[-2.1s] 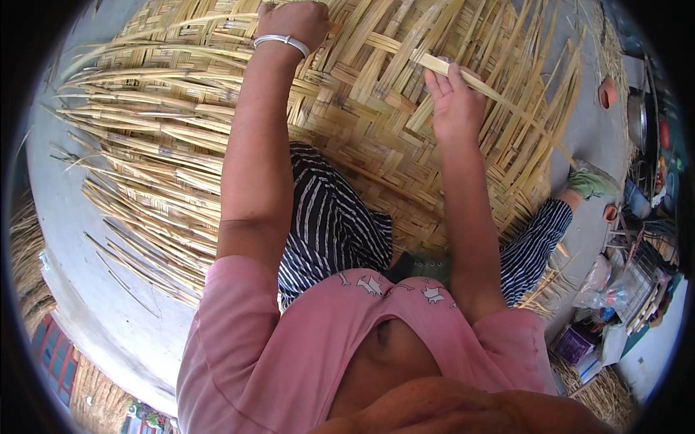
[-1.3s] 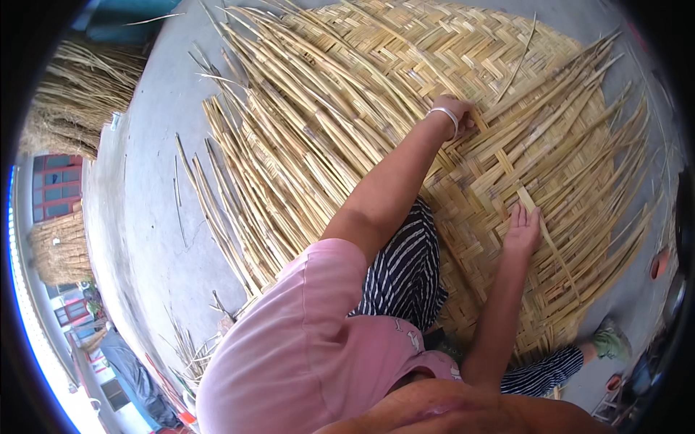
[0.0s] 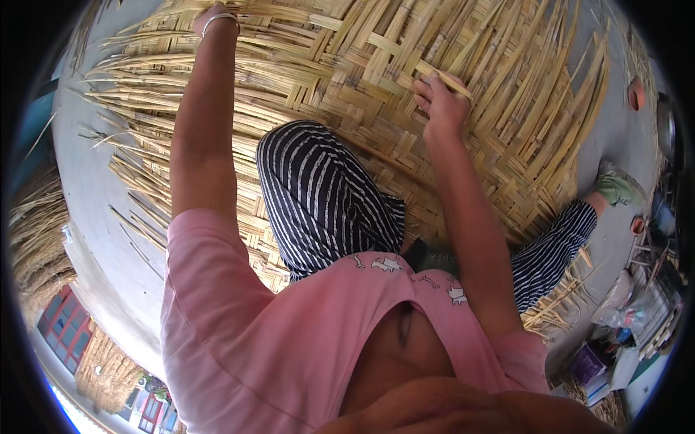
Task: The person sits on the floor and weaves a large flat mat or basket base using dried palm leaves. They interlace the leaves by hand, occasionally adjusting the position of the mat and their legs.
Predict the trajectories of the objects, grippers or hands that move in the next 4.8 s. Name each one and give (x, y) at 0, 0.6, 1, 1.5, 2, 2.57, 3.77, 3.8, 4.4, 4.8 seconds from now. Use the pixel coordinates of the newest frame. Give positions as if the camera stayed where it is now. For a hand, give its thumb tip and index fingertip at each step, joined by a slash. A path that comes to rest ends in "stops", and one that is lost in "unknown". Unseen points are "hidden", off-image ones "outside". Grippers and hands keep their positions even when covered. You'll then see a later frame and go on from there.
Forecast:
long flat dried palm strip: (380, 42) (387, 47) (387, 54) (359, 38) (353, 40) (415, 69) (415, 69) (415, 69) (434, 75) (440, 81)
left hand: (210, 2)/(204, 8) (372, 68)/(373, 32) (368, 75)/(368, 38) (326, 23)/(319, 15) (333, 29)/(319, 25) (375, 76)/(383, 53) (364, 74)/(383, 58) (365, 74)/(383, 58) (414, 61)/(415, 57) (428, 67)/(430, 61)
right hand: (433, 74)/(437, 72) (432, 70)/(432, 68) (424, 75)/(425, 72) (377, 77)/(378, 60) (377, 74)/(374, 53) (374, 103)/(377, 83) (447, 93)/(444, 84) (448, 97)/(445, 89) (471, 97)/(477, 96) (455, 94)/(461, 95)

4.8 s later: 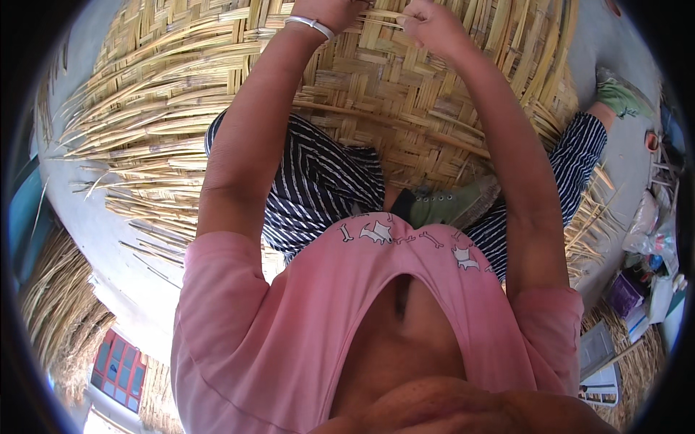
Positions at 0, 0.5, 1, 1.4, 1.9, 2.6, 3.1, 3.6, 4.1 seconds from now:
left hand: (362, 6)/outside (382, 13)/(383, 10) (383, 20)/(377, 19) (381, 21)/(377, 22) (382, 26)/(379, 24) (383, 18)/(382, 16) (400, 2)/outside outside (380, 2)/outside
right hand: (401, 24)/(409, 23) (412, 22)/(409, 25) outside outside outside outside outside outside outside

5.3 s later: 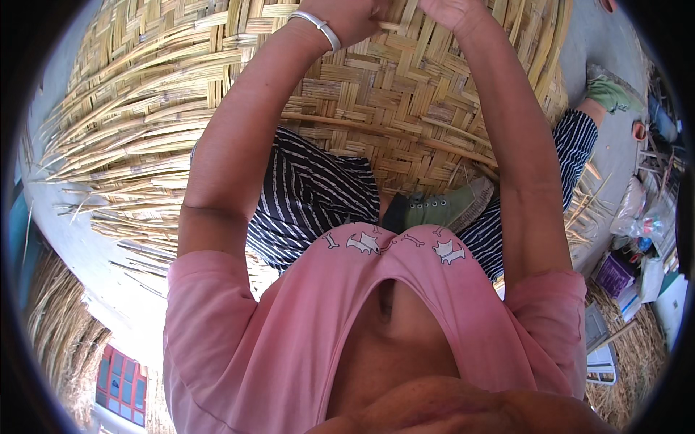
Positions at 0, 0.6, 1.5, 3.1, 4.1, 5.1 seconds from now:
narrow pale palm leaf strip: hidden hidden hidden hidden (466, 156) (439, 161)
left hand: (377, 25)/(371, 22) (377, 14)/(370, 14) (351, 14)/(350, 3) (180, 191)/(180, 173) (408, 200)/(409, 188) (406, 209)/(409, 201)
right hand: outside outside (469, 75)/(470, 54) unknown

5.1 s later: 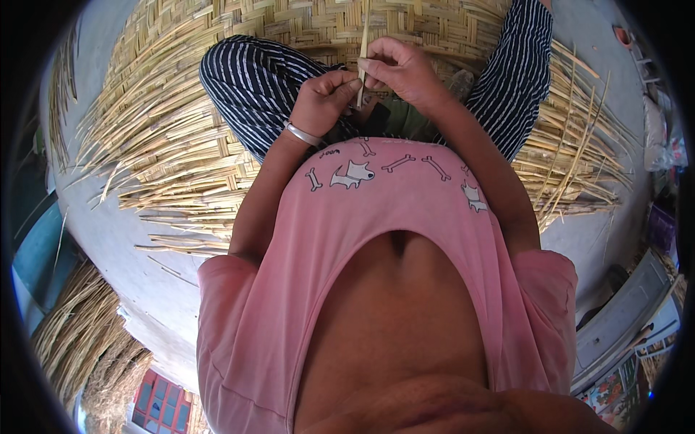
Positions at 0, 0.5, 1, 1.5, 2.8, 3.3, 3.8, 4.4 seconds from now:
narrow pale palm leaf strip: (365, 30) (370, 36) (372, 41) (367, 40) (371, 40) (377, 39) (370, 40) (377, 41)
left hand: (357, 83)/(364, 84) (354, 86)/(359, 87) (357, 97)/(367, 93) (353, 87)/(348, 79) (355, 86)/(358, 80) (353, 94)/(358, 83) (354, 82)/(359, 82) (356, 83)/(351, 79)
right hand: (360, 64)/(362, 63) (359, 70)/(359, 69) (365, 73)/(362, 73) (359, 82)/(360, 80) (354, 78)/(361, 79) (354, 74)/(357, 76) (358, 69)/(361, 72) (362, 72)/(362, 75)

